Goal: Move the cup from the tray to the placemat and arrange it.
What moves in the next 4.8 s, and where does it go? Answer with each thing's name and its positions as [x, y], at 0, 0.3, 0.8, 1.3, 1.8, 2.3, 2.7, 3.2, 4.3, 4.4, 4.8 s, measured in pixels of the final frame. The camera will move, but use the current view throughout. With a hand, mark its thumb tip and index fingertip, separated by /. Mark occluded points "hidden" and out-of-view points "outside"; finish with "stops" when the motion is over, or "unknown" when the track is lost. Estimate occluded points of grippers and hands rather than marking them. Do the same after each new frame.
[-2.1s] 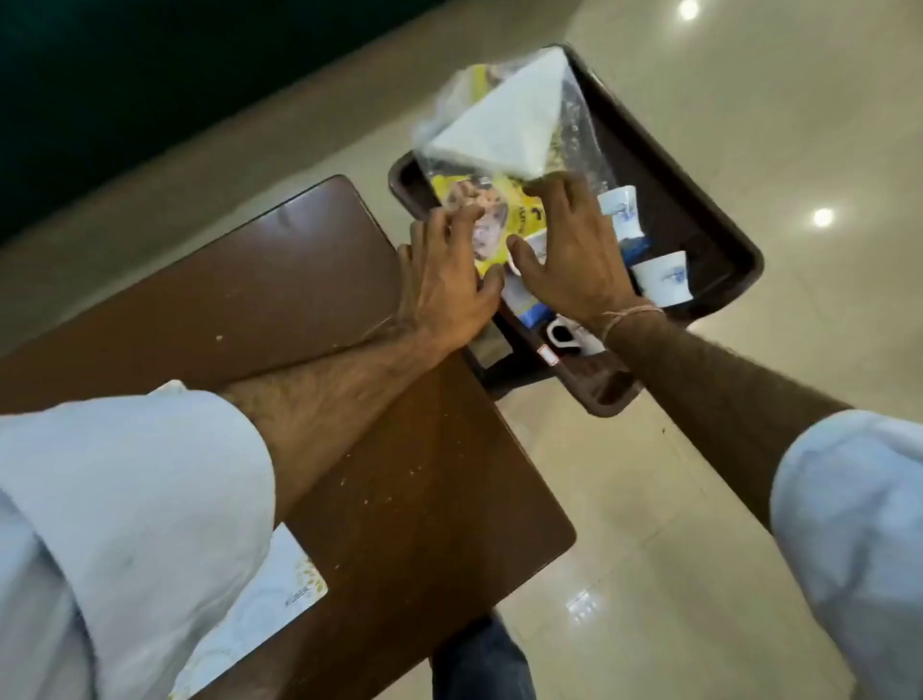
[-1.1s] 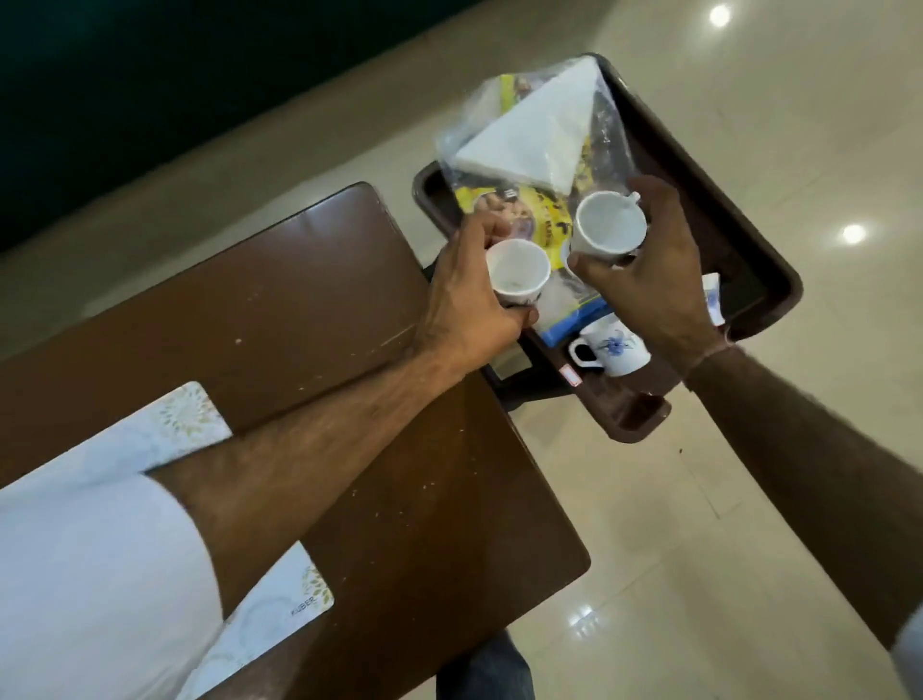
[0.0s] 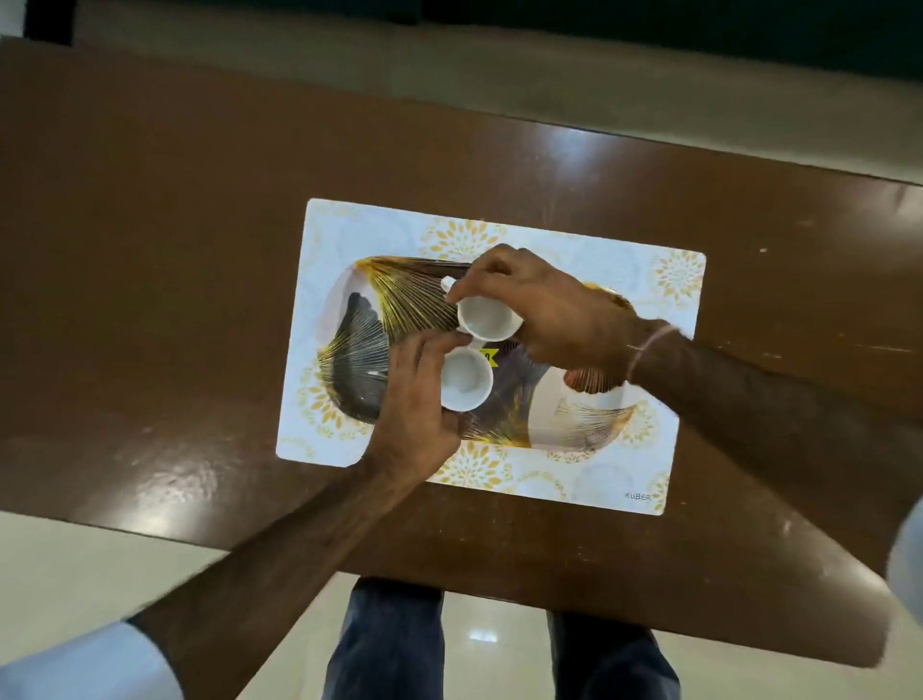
white cup with blue flowers: [489, 315] [463, 322] [467, 309] stops
white cup with blue flowers: outside outside outside outside outside outside outside [813, 352] [538, 392] [516, 395] [516, 389]
white cup with blue flowers: outside outside outside outside outside outside outside outside [524, 321] stops
left hand: [460, 409]/[464, 339] [464, 409]/[431, 337] [524, 327]/[495, 258] [898, 321]/[880, 268] outside outside outside [858, 391]/[826, 307] unknown
right hand: [511, 344]/[456, 294] [481, 350]/[424, 312] [559, 298]/[542, 214] [914, 311]/outside outside outside outside [909, 349]/outside [495, 348]/[539, 279] [498, 350]/[551, 261] [530, 395]/[520, 342]

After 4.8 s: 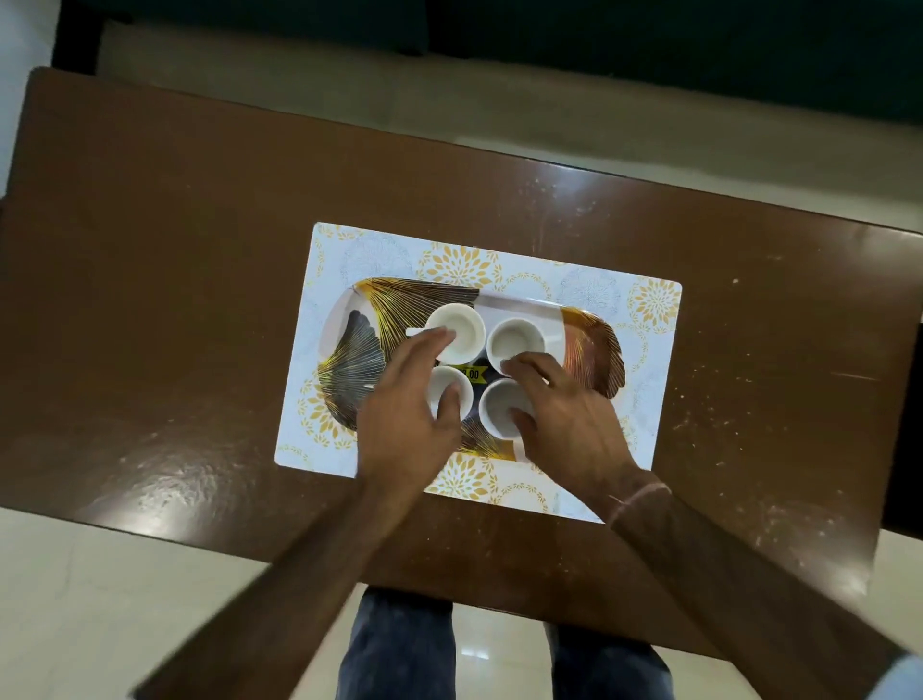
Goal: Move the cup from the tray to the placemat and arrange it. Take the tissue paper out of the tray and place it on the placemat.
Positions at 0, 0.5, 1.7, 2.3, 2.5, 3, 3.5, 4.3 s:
left hand: [456, 385]/[451, 333] [451, 381]/[465, 348] [401, 397]/[401, 366] [410, 386]/[408, 365] [389, 401]/[386, 357] [640, 301]/[667, 273] outside outside
right hand: [517, 415]/[508, 365] [508, 378]/[497, 350] [553, 389]/[543, 322] [515, 370]/[510, 310] [521, 369]/[522, 301] [738, 327]/[747, 294] outside outside

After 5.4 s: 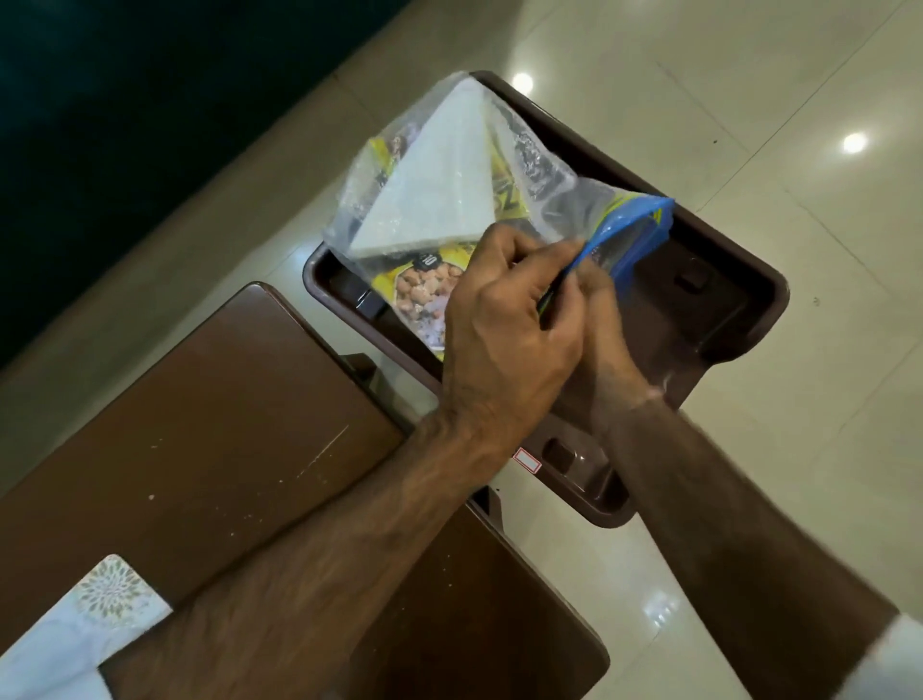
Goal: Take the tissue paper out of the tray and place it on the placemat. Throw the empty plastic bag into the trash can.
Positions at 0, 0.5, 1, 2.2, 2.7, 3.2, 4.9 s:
folded white tissue paper: [437, 180] [530, 251] [636, 332] outside outside outside hidden
clear plastic bag with blue zip: [483, 209] [458, 197] [466, 219] [180, 490] hidden hidden [469, 222]
left hand: [561, 268]/[564, 231] [569, 259]/[575, 213] [582, 295]/[567, 237] outside outside outside [533, 320]/[524, 313]

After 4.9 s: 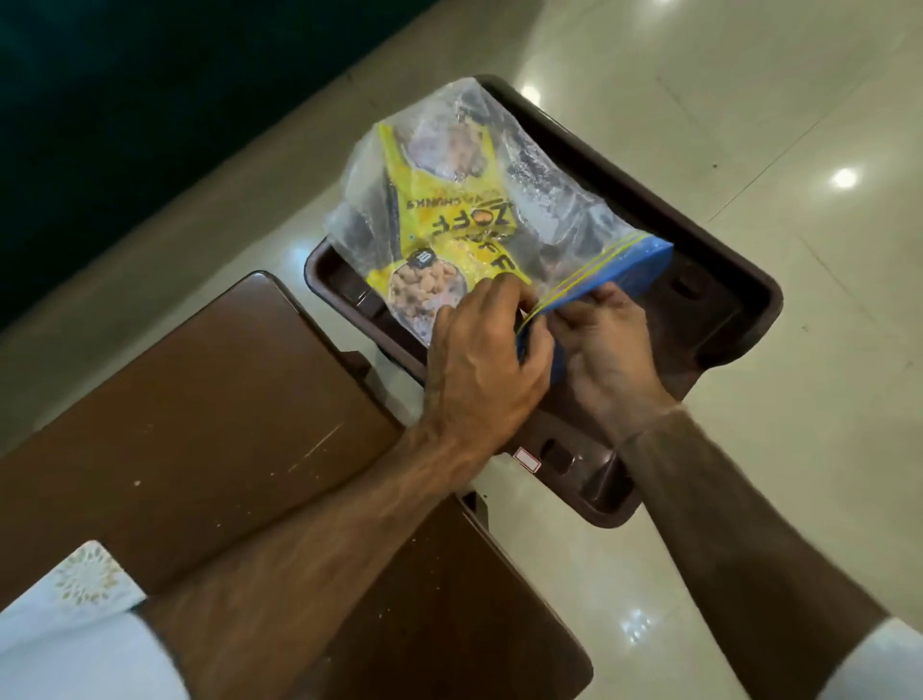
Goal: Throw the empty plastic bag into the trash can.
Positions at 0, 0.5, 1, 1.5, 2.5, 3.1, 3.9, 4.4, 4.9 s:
clear plastic bag with blue zip: [483, 217] [475, 249] [481, 260] [481, 289] [468, 296] [321, 336] hidden hidden hidden
yellow Zoff soya chunks packet: [440, 284] [512, 356] [592, 437] [905, 682] [672, 385] [592, 401] hidden hidden hidden
yellow Zoff soya chunks packet: [447, 176] [490, 245] [530, 309] [731, 473] [646, 270] [595, 281] hidden hidden hidden
left hand: [535, 321]/[527, 314] [434, 285]/[396, 196] [448, 304]/[432, 231] [448, 338]/[441, 280] [459, 407]/[469, 381] [241, 380]/[230, 364] unknown

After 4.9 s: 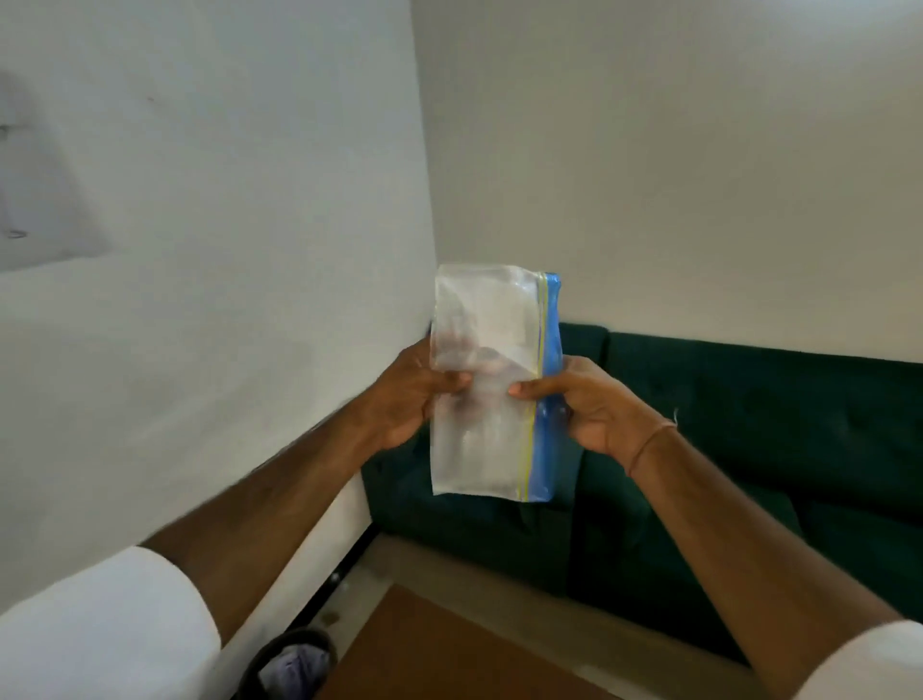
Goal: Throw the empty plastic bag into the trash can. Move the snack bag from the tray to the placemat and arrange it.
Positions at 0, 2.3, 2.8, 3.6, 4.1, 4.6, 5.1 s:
clear plastic bag with blue zip: [493, 382] [262, 653] [218, 619] hidden hidden hidden hidden
left hand: [479, 383]/[484, 352] [270, 624]/[271, 614] [263, 492]/[261, 470] [399, 364]/[391, 323] [622, 449]/[618, 402] outside/[916, 670] outside
right hand: [511, 399]/[509, 372] [278, 623]/[282, 613] [272, 484]/[277, 471] [455, 351]/[457, 330] [706, 473]/[705, 451] outside outside

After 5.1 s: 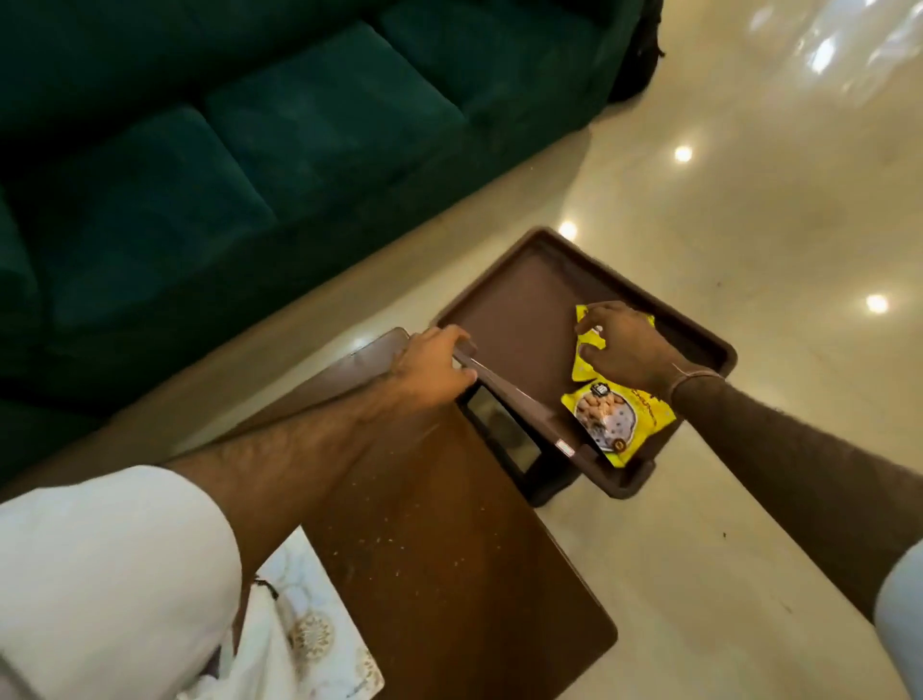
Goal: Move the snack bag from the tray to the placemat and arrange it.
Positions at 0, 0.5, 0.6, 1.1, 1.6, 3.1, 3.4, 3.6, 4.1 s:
yellow Zoff soya chunks packet: [616, 417] [607, 420] [607, 420] [617, 415] [617, 381] hidden hidden [214, 529] [225, 572]
yellow Zoff soya chunks packet: [598, 339] [620, 342] [620, 342] [581, 325] [548, 336] hidden hidden outside outside
left hand: [474, 373]/[469, 338] [598, 371]/[573, 358] [610, 356]/[575, 351] [560, 336]/[552, 326] [527, 303]/[524, 275] unknown
right hand: [586, 355]/[580, 341] [625, 393]/[664, 377] [623, 391]/[656, 385] [634, 388]/[640, 393] [621, 350]/[632, 315] unknown

